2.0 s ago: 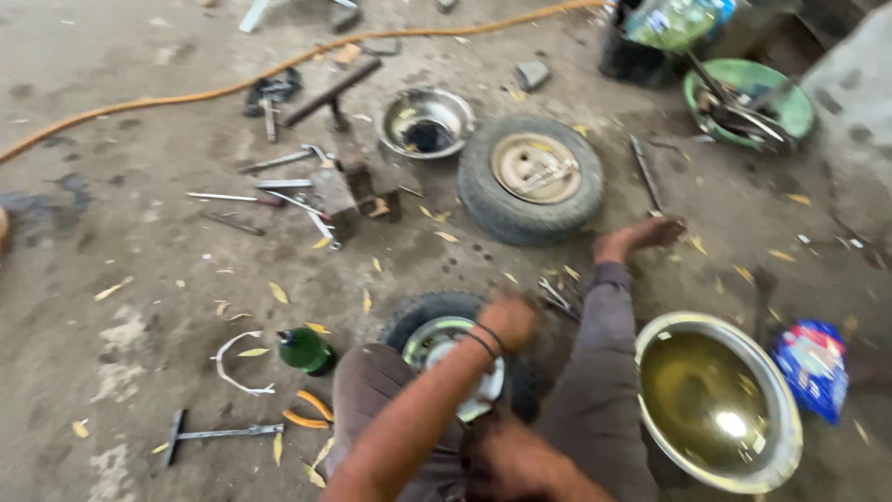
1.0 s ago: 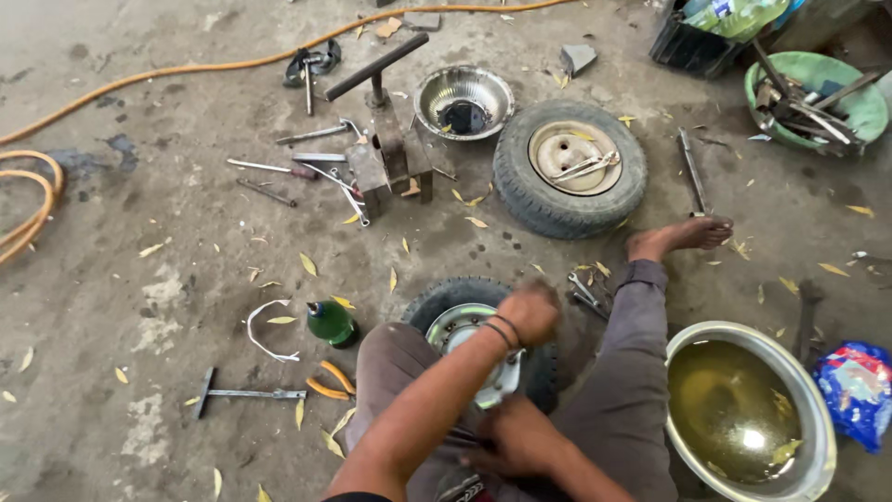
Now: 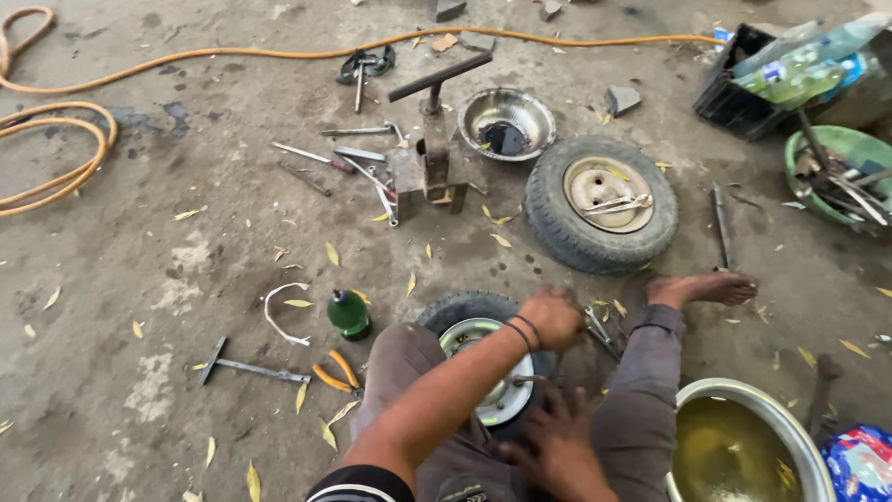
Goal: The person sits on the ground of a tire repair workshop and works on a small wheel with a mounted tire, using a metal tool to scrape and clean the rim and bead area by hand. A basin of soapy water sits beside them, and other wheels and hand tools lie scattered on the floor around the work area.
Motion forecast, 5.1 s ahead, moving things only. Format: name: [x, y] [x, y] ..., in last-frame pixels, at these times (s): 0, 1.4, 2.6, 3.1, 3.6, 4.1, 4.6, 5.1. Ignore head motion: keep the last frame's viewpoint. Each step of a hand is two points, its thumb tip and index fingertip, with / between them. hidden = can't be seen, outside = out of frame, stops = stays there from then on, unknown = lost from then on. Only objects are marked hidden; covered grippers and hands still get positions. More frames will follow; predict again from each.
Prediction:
metal T-wrench with flat bar handle: [541, 379] [541, 382] [532, 359] [519, 385] [529, 364] [521, 354] [509, 356] [521, 358]
left hand: [581, 341]/[578, 329] [530, 431]/[520, 408] [539, 356]/[544, 316] [499, 429]/[496, 403] [520, 361]/[520, 327] [496, 427]/[492, 386] [494, 371]/[492, 337] [459, 340]/[470, 320]
right hand: [508, 446]/[526, 426] [528, 365]/[557, 320] [536, 385]/[548, 358] [560, 337]/[598, 324] [526, 380]/[548, 356] [509, 359]/[551, 326] [511, 374]/[530, 351] [513, 376]/[518, 339]

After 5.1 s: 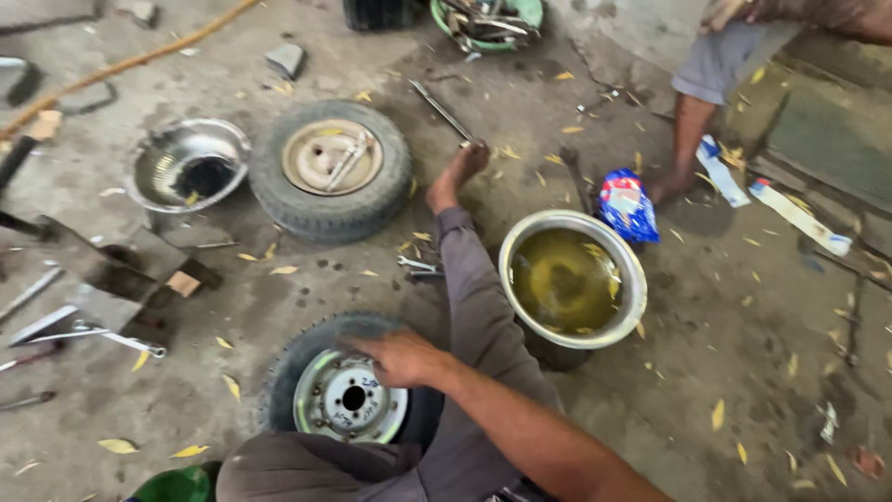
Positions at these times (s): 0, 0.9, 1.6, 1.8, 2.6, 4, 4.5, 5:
metal T-wrench with flat bar handle: [365, 357] [347, 351] [391, 340] [354, 367] [352, 363] [364, 371] [372, 372] [355, 356]
left hand: [291, 408]/[286, 380] [344, 356]/[341, 328] [326, 357]/[331, 323] [338, 362]/[344, 328] [170, 465]/[265, 401] [361, 358]/[348, 331] [395, 419]/[366, 401] [354, 388]/[338, 341]
right hand: [371, 377]/[350, 345] [368, 382]/[343, 346] [360, 373]/[335, 344] [354, 420]/[326, 379] [395, 412]/[364, 374] [384, 412]/[373, 410] [359, 401]/[384, 371] [376, 388]/[364, 383]

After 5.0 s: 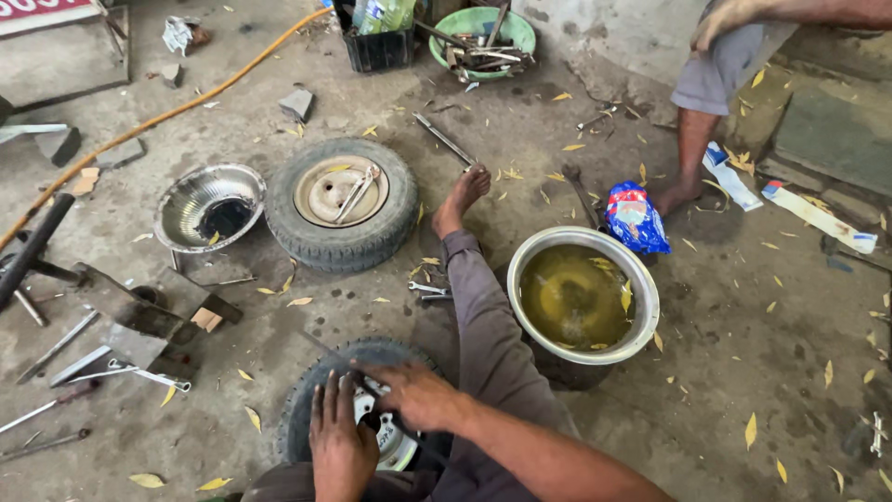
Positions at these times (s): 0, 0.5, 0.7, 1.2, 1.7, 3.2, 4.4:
metal T-wrench with flat bar handle: [365, 383] [381, 399] [412, 409] [371, 420] [377, 387] [369, 420] [385, 436]
left hand: [364, 416]/[347, 370] [367, 442]/[357, 423] [441, 465]/[431, 449] [358, 408]/[355, 383] [392, 407]/[390, 404] [377, 430]/[376, 433] [335, 406]/[322, 403]
right hand: [387, 416]/[376, 410] [377, 407]/[392, 391] [375, 395]/[368, 383] [390, 427]/[375, 415] [379, 402]/[403, 384] [412, 427]/[418, 413] [433, 450]/[422, 408]

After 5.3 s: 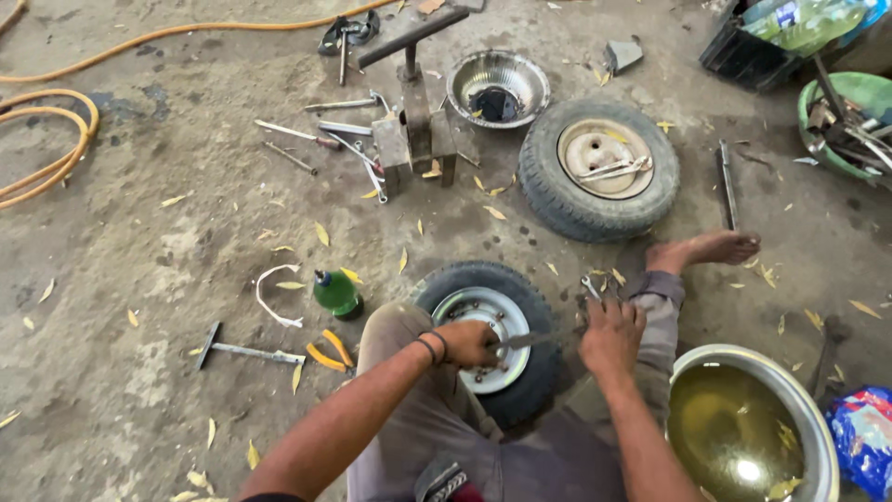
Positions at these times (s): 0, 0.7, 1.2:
metal T-wrench with flat bar handle: [513, 342] [546, 305] [522, 339]
left hand: [499, 365]/[491, 357] [547, 334]/[543, 320] [501, 392]/[491, 372]
right hand: [587, 318]/[587, 295] [537, 367]/[555, 355] [540, 275]/[580, 247]

